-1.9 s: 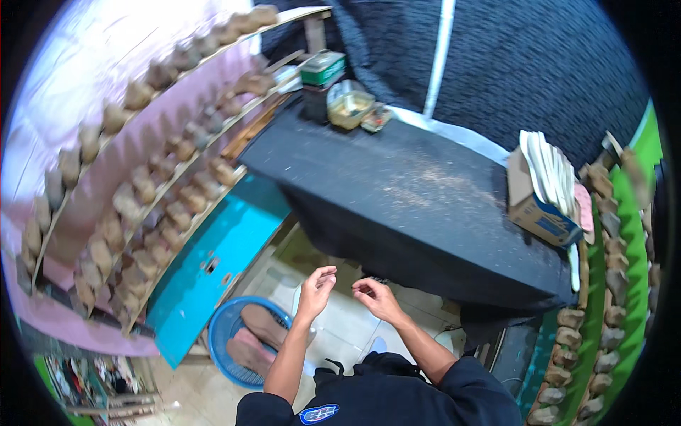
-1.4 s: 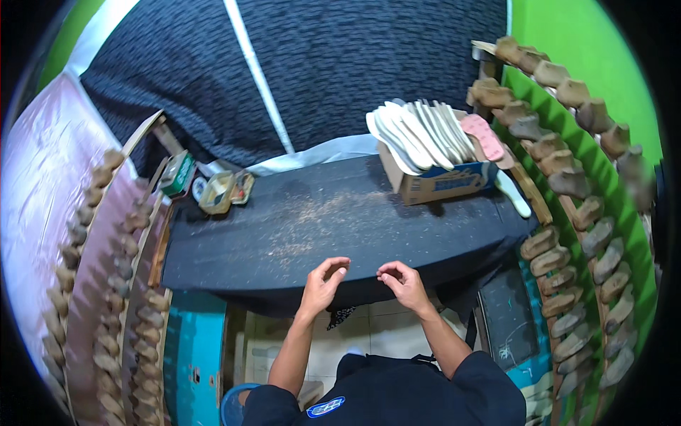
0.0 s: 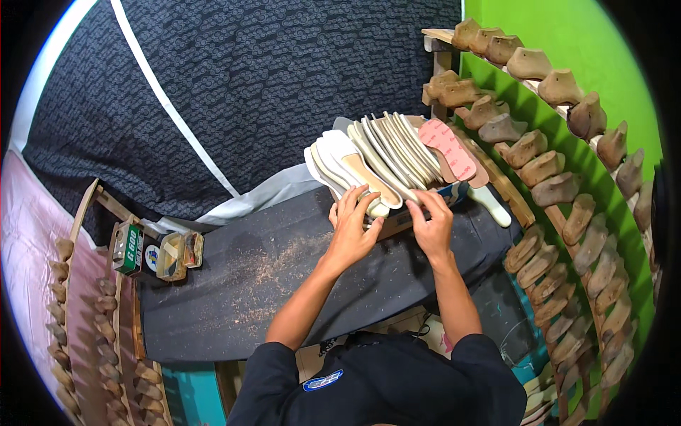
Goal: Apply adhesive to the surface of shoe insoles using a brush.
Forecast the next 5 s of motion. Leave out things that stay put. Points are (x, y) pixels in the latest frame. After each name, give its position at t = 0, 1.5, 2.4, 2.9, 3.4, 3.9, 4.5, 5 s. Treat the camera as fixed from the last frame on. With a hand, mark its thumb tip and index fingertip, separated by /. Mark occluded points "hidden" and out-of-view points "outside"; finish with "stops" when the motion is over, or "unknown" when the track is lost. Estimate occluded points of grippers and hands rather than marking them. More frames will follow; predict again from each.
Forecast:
tan insole: (360, 170) (175, 285) (176, 280) (175, 279) (178, 280) (177, 280) (179, 284) (173, 279)
glue brush: (191, 248) (191, 248) (184, 234) (195, 243) (192, 235) (162, 245) (160, 270) (168, 290)
left hand: (380, 221)/(377, 195) (175, 284)/(173, 278) (168, 278)/(183, 266) (167, 280)/(180, 265) (169, 279)/(184, 265) (170, 279)/(184, 266) (171, 282)/(185, 271) (162, 281)/(174, 266)
right hand: (413, 203)/(416, 192) (214, 272)/(212, 272) (202, 235)/(196, 234) (207, 245)/(204, 243) (203, 234)/(201, 230) (177, 245)/(174, 242) (173, 277)/(165, 274) (183, 301)/(172, 295)

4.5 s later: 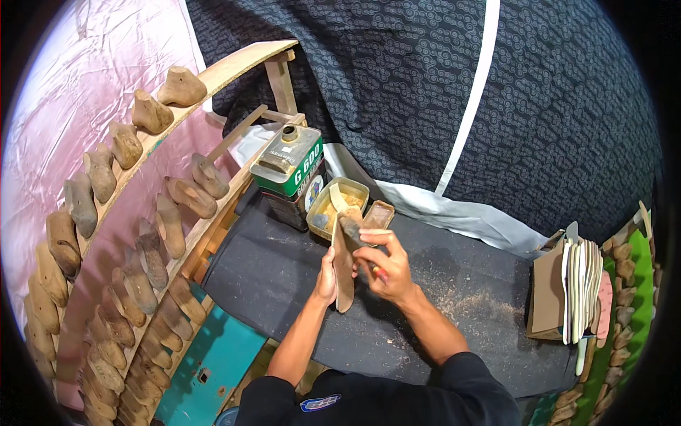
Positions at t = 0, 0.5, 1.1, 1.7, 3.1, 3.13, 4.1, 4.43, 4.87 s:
tan insole: (344, 261) (338, 248) (327, 238) (357, 264) (344, 257) (343, 256) (372, 271) (359, 269) (339, 257)
glue brush: (362, 247) (350, 277) (359, 302) (407, 236) (383, 293) (383, 293) (408, 247) (384, 304) (379, 335)
left hand: (328, 246)/(352, 243) (315, 237)/(343, 229) (297, 220)/(330, 207) (334, 242)/(368, 240) (314, 240)/(348, 226) (313, 239)/(348, 224) (352, 253)/(378, 246) (333, 247)/(369, 241) (302, 240)/(342, 225)
right hand: (361, 260)/(358, 253) (351, 294)/(346, 283) (364, 311)/(362, 306) (408, 247)/(407, 238) (387, 299)/(387, 295) (385, 302)/(386, 298) (412, 257)/(412, 251) (391, 311)/(390, 307) (400, 335)/(397, 331)

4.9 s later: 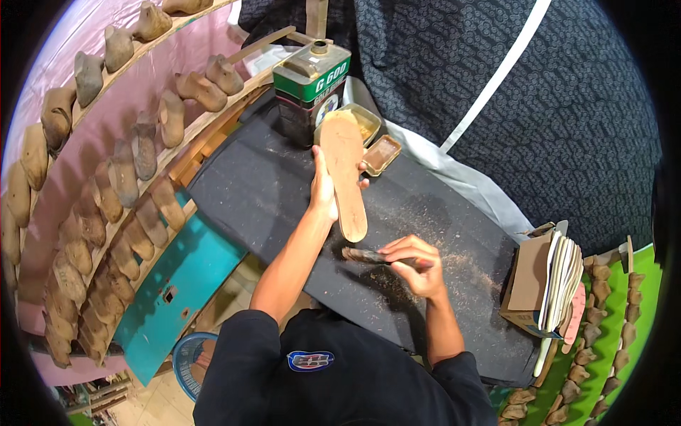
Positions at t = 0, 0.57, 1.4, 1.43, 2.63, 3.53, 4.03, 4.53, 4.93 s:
tan insole: (344, 174) (336, 157) (326, 137) (327, 137) (332, 212) (281, 382) (229, 410) (209, 410) (207, 394)
glue brush: (375, 257) (378, 236) (382, 214) (389, 209) (385, 153) stops
left hand: (311, 146)/(353, 143) (291, 146)/(327, 130) (278, 137)/(313, 119) (279, 137)/(314, 120) (298, 189)/(337, 181) (281, 343)/(269, 328) (237, 382)/(231, 370) (226, 393)/(230, 390) (225, 385)/(223, 381)
right hand: (392, 265)/(391, 259) (377, 250)/(380, 244) (398, 223)/(396, 217) (406, 215)/(404, 210) (364, 185)/(367, 165) (288, 341)/(286, 323) (244, 381)/(243, 364) (228, 395)/(225, 380) (229, 384)/(227, 374)

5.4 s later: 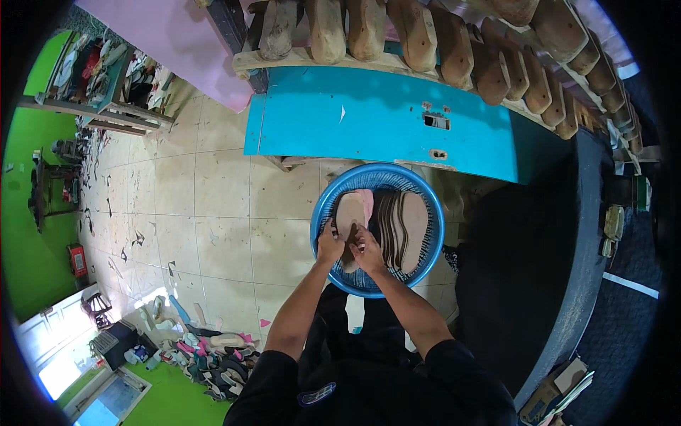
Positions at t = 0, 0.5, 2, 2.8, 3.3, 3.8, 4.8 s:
tan insole: (350, 228) (346, 225) (393, 291) hidden hidden hidden hidden
white insole with pinkish face: hidden hidden (572, 395) (572, 395) (572, 395) (563, 404) (566, 408)
left hand: (343, 232)/(331, 218) (342, 243)/(332, 224) (480, 272)/(484, 267) (552, 383)/(553, 383) (563, 393)/(567, 393) (560, 392)/(563, 392) (557, 398)/(559, 400)
right hand: (351, 245)/(359, 224) (351, 248)/(354, 227) (508, 361)/(511, 356) (519, 419)/(523, 417) (546, 409)/(555, 408) (543, 416)/(544, 414) (542, 421)/(546, 418)

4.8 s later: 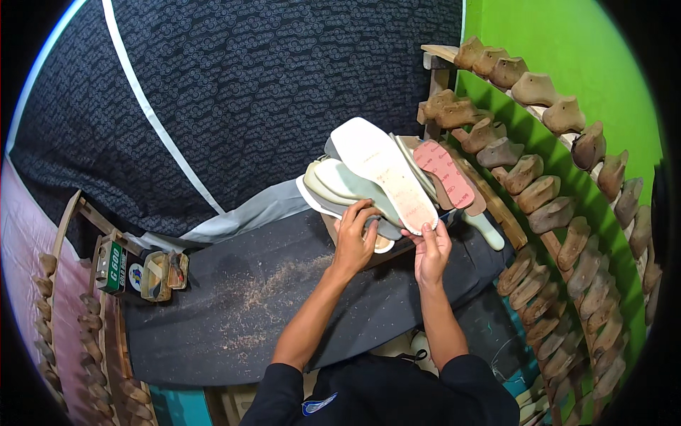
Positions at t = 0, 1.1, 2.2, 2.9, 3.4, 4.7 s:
glue brush: (179, 268) (179, 268) (179, 268) (182, 268) (182, 261) (156, 315)
white insole with pinkish face: (384, 175) (193, 305) (184, 311) (189, 311) (188, 310) (173, 310)
left hand: (375, 224)/(377, 213) (188, 294)/(187, 280) (168, 303)/(183, 290) (175, 301)/(191, 290) (170, 303)/(187, 289) (145, 306)/(163, 287)
right hand: (428, 223)/(422, 211) (224, 315)/(224, 316) (195, 263)/(188, 259) (193, 271)/(187, 270) (191, 261)/(189, 257) (169, 322)/(160, 320)

